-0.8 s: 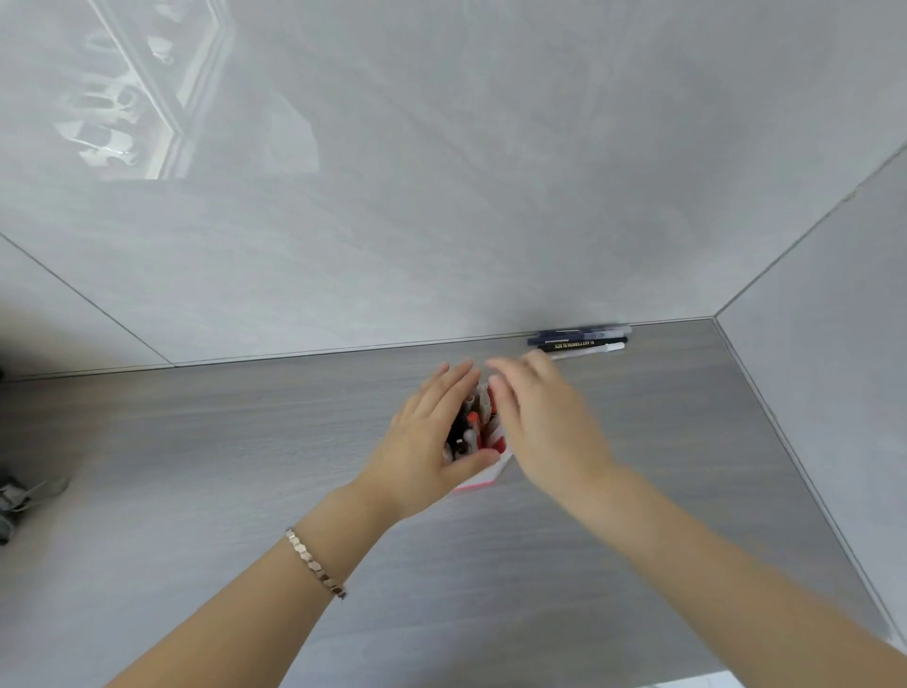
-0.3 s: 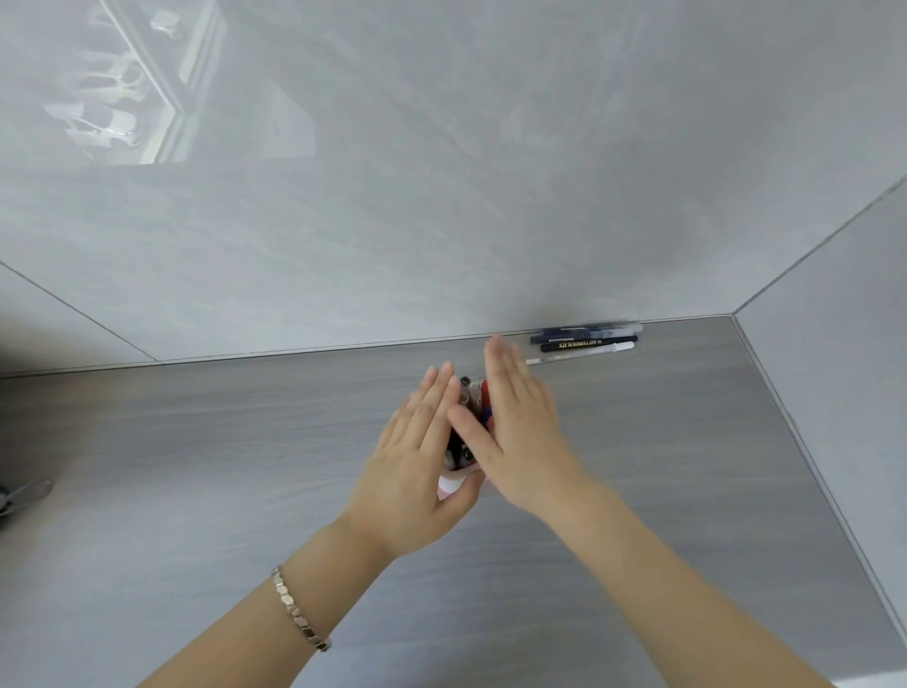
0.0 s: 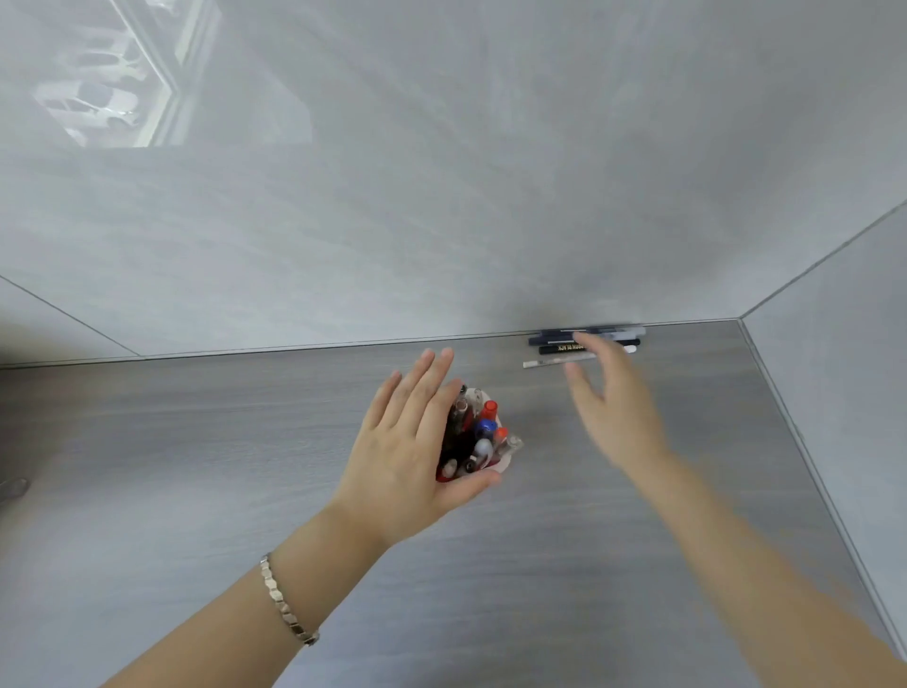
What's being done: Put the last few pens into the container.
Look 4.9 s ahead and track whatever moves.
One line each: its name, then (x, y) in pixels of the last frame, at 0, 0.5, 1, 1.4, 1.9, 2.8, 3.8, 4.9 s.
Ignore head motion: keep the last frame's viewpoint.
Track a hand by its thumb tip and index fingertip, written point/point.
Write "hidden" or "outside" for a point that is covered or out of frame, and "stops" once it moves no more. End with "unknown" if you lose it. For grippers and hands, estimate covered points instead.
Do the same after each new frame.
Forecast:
slim white pen: (572, 359) (578, 371) (588, 448) (525, 500) hidden hidden hidden hidden
black pen with gold lettering: (584, 346) (592, 365) (623, 432) (553, 438) (531, 378) hidden hidden hidden
dark blue pen with clear cap: (574, 339) (574, 339) (574, 339) (574, 339) (574, 339) (574, 339) (581, 394) (484, 321)
dark blue pen with clear cap: (594, 331) (594, 331) (594, 331) (594, 331) (594, 331) (594, 331) (585, 387) hidden
left hand: (499, 463)/(459, 377) (490, 434)/(485, 399) (491, 462)/(494, 401) (474, 438)/(489, 382) (471, 478)/(461, 382) (476, 460)/(488, 396) (478, 444)/(502, 404) (475, 483)/(435, 379)
right hand: (566, 365)/(570, 334) (587, 371)/(597, 354) (610, 448)/(610, 457) (554, 460)/(559, 475) (540, 408)/(514, 374) (458, 424)/(477, 363) (600, 418)/(598, 430) (499, 376)/(482, 386)

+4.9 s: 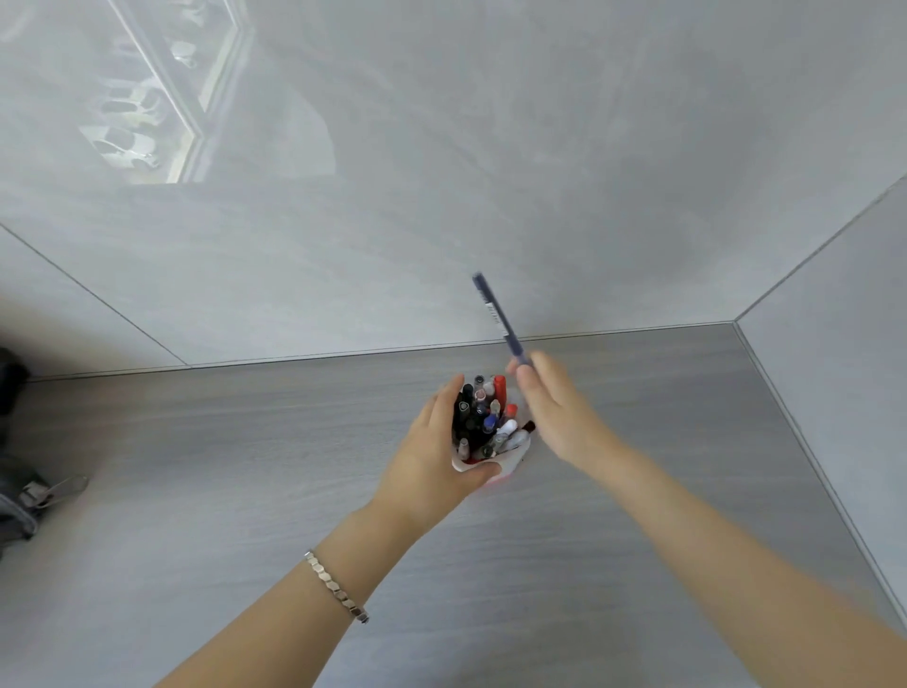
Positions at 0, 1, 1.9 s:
white and pink pen holder: (490, 444) (490, 440) (306, 393)
left hand: (499, 461)/(460, 371) (505, 462)/(469, 364) (265, 408)/(247, 317)
right hand: (517, 365)/(502, 376) (494, 406)/(508, 354) (482, 468)/(476, 458)

